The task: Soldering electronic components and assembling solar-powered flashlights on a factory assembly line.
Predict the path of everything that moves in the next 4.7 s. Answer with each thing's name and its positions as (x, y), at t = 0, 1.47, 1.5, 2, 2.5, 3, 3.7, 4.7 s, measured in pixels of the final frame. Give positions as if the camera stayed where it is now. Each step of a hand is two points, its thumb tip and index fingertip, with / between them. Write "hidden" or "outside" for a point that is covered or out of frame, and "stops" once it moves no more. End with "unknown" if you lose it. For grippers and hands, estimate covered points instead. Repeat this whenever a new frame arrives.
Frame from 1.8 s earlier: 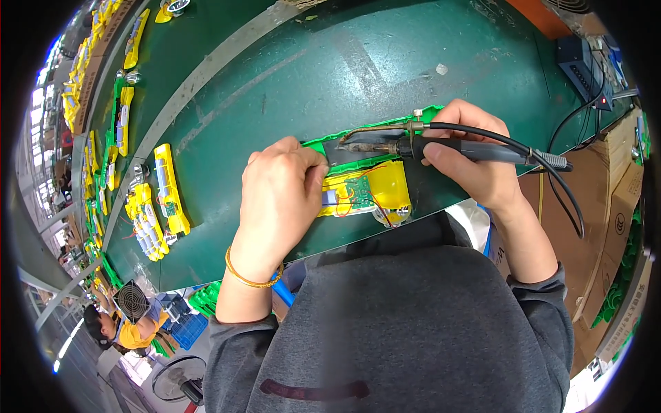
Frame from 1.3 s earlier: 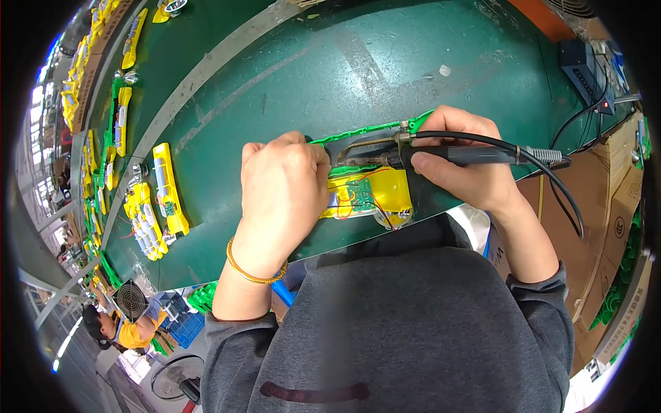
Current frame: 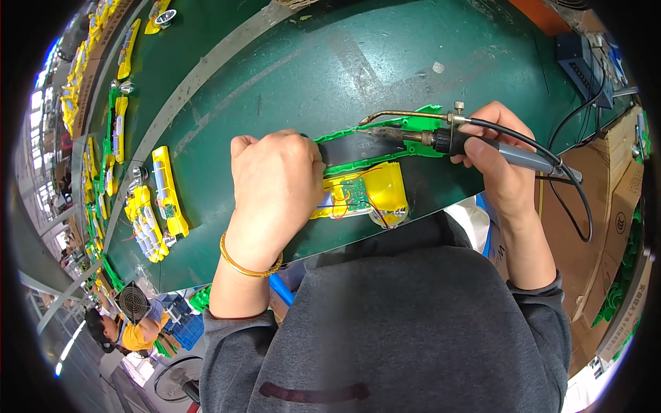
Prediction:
soldering iron with solder feed tube: (454, 142) (505, 137) (506, 139) (490, 135) (498, 124) (505, 120) (518, 112) (520, 111)
green flashlight shell with solar panel: (367, 145) (390, 139) (390, 139) (405, 136) (412, 131) (414, 130) (425, 122) (380, 158)
yellow flashlight body with battery and circuit board: (349, 195) (403, 188) (430, 179) (430, 179) (430, 179) (430, 179) (430, 179) (395, 187)
left hand: (306, 166)/(306, 166) (384, 151)/(383, 148) (384, 150)/(383, 148) (392, 144)/(386, 149) (400, 140)/(391, 148) (402, 139)/(398, 143) (413, 133)/(409, 132) (346, 213)/(364, 169)
right hand: (468, 142)/(464, 131) (518, 139)/(505, 127) (521, 141)/(510, 128) (495, 139)/(498, 127) (502, 128)/(506, 117) (511, 127)/(514, 115) (536, 114)/(520, 109) (534, 113)/(526, 107)

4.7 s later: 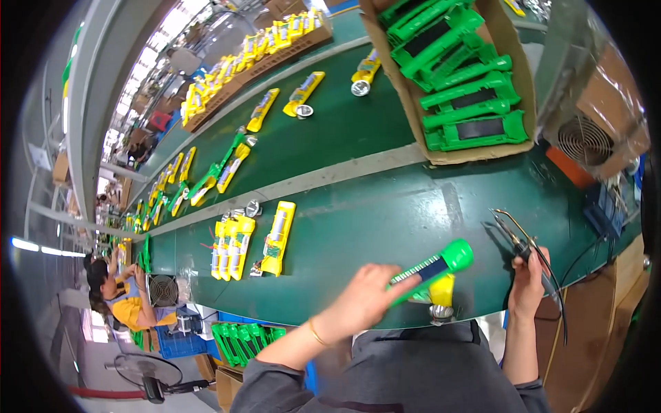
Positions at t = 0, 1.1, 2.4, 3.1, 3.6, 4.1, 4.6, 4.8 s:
soldering iron with solder feed tube: (525, 253) (528, 253) (483, 269) (511, 310) (507, 306) (538, 305) (565, 268) (569, 273)
green flashlight shell with solar panel: (426, 272) (303, 119) stops
yellow flashlight body with battery and circuit board: (429, 292) (304, 139) stops
yellow flashlight body with battery and circuit board: (277, 237) (279, 237) (454, 276) (463, 273) (463, 274) (466, 271) (461, 276) (461, 276)
left hand: (393, 301)/(415, 276) (269, 227)/(288, 212) (446, 285)/(449, 283) (451, 281)/(452, 278) (455, 284)/(455, 282) (458, 282)/(459, 279) (465, 95)/(463, 47) (478, 69)/(461, 7)
right hand: (533, 255)/(530, 250) (536, 253)/(532, 249) (489, 274)/(488, 266) (512, 313)/(522, 305) (509, 314)/(519, 304) (542, 310)/(544, 302) (573, 267)/(567, 267) (575, 274)/(570, 272)

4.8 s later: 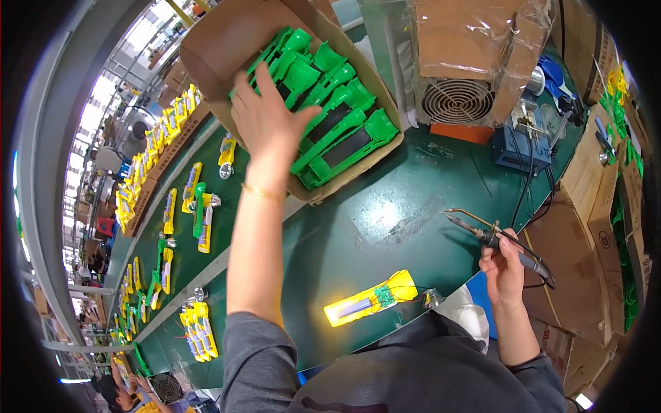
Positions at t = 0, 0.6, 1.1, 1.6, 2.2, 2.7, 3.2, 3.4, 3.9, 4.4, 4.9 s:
soldering iron with solder feed tube: (496, 242) (489, 247) (524, 228) (520, 227) (477, 233) (391, 251) (374, 257) (404, 270) (404, 293) (399, 295) (405, 291)
yellow flashlight body with battery and circuit board: (372, 299) (372, 299) (372, 299) (372, 299) (372, 299) (372, 299) (353, 304) (359, 317) (362, 322) stops
bunch of green flashlight shells: (271, 67) (269, 88) (382, 145) (405, 177) (413, 173) stops
green flashlight shell with solar panel: hidden hidden hidden (385, 212) (372, 273) (355, 279) (348, 273) (366, 288) (372, 292) stops
left hand: (309, 107)/(264, 62) (286, 90)/(273, 75) (385, 190)/(354, 133) (386, 218)/(401, 190) (374, 257)/(378, 248) (362, 302)/(363, 294) (324, 290)/(321, 285) (335, 306)/(337, 301) (343, 309)/(343, 310) (345, 302)/(343, 305) (344, 302)/(341, 305)
right hand: (503, 239)/(498, 239) (498, 243)/(493, 242) (537, 228)/(528, 220) (533, 228)/(521, 225) (494, 234)/(481, 229) (404, 245)/(402, 242) (381, 255)/(379, 251) (410, 264)/(406, 262) (405, 294)/(411, 286) (401, 298)/(406, 290) (408, 294)/(411, 286)

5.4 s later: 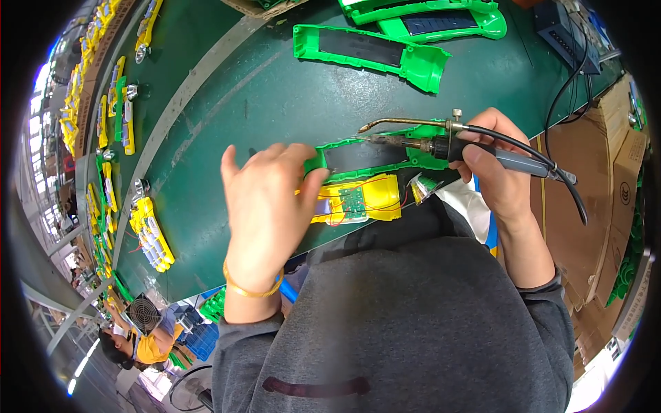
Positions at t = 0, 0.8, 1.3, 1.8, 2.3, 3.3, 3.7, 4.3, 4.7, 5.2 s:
soldering iron with solder feed tube: (454, 149) (427, 120) (487, 124) (464, 115) (458, 111) (508, 113) (486, 103) (486, 91) (531, 74) (523, 90)
yellow flashlight body with battery and circuit board: (343, 202) (373, 192) (402, 181) stops
green flashlight shell with solar panel: (367, 155) (362, 149) (374, 144) (378, 140) (384, 137) (402, 125) (403, 123) (417, 116) (416, 112) (431, 109)
left hand: (311, 173)/(304, 167) (374, 168)/(370, 164) (363, 158)/(366, 160) (367, 154)/(371, 152) (370, 153)/(375, 151) (388, 141)/(391, 139) (392, 139)/(392, 137) (406, 128)/(403, 136) (402, 129)/(401, 129) (418, 123)/(414, 131)
right hand: (460, 150)/(465, 142) (447, 115)/(437, 113) (496, 121)/(496, 115) (470, 127)/(475, 113) (463, 123)/(468, 110) (515, 113)/(512, 102) (492, 109)/(494, 100) (493, 103)/(494, 88) (546, 66)/(536, 71) (541, 86)/(523, 86)

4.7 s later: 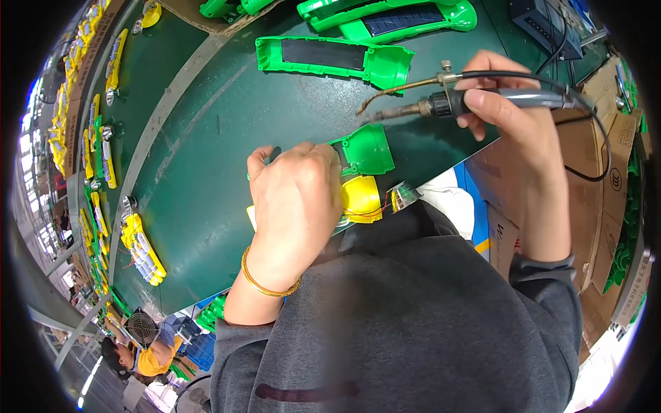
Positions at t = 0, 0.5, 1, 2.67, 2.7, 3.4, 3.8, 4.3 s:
soldering iron with solder feed tube: (452, 103) (450, 117) (442, 111) (425, 104) (429, 111) (357, 140) (338, 147) (303, 85)
green flashlight shell with solar panel: (330, 156) (344, 153) (329, 151) (119, 97) stops
yellow flashlight body with battery and circuit board: (147, 247) (147, 247) (147, 247) (153, 238) (161, 229) (305, 182) (317, 185) (324, 173)
left hand: (323, 168)/(324, 168) (337, 163)/(335, 170) (303, 158)/(300, 141) (178, 228)/(162, 219) (187, 224)/(170, 213) (281, 212)/(261, 197) (329, 198)/(328, 190) (331, 194)/(336, 187)
right hand: (468, 95)/(466, 95) (471, 112)/(454, 110) (461, 106)/(448, 107) (445, 103)/(434, 96) (447, 108)/(436, 101) (374, 141)/(365, 130) (360, 137)/(347, 135) (326, 72)/(310, 70)

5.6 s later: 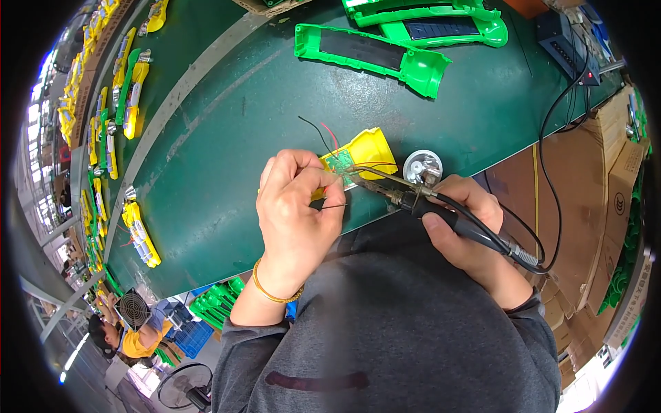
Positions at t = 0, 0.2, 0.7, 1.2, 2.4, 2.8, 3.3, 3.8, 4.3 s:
soldering iron with solder feed tube: (421, 205) (420, 205) (431, 174) (369, 136) (456, 180) (460, 174) (516, 148) (538, 131) (512, 99)
green flashlight shell with solar panel: (369, 54) (369, 54) (369, 54) (369, 54) (369, 54) (369, 54) (369, 54) (340, 58) (344, 99)
yellow flashlight body with battery and circuit board: (336, 167) (337, 167) (342, 166) (342, 172) (359, 155) (366, 152) (380, 144) stops
left hand: (331, 187)/(330, 185) (332, 185)/(330, 187) (333, 180)/(331, 184) (327, 231)/(312, 222) (350, 174)/(350, 171) (355, 173)/(356, 170) (369, 166)/(364, 164) (297, 72)/(299, 68) (329, 117)/(337, 105)
right hand: (424, 220)/(438, 203) (424, 221)/(439, 203) (435, 185)/(436, 172) (381, 144)/(376, 131) (464, 192)/(473, 172) (471, 188)/(478, 170) (534, 147)/(521, 139) (555, 128)/(540, 124) (534, 98)/(517, 94)

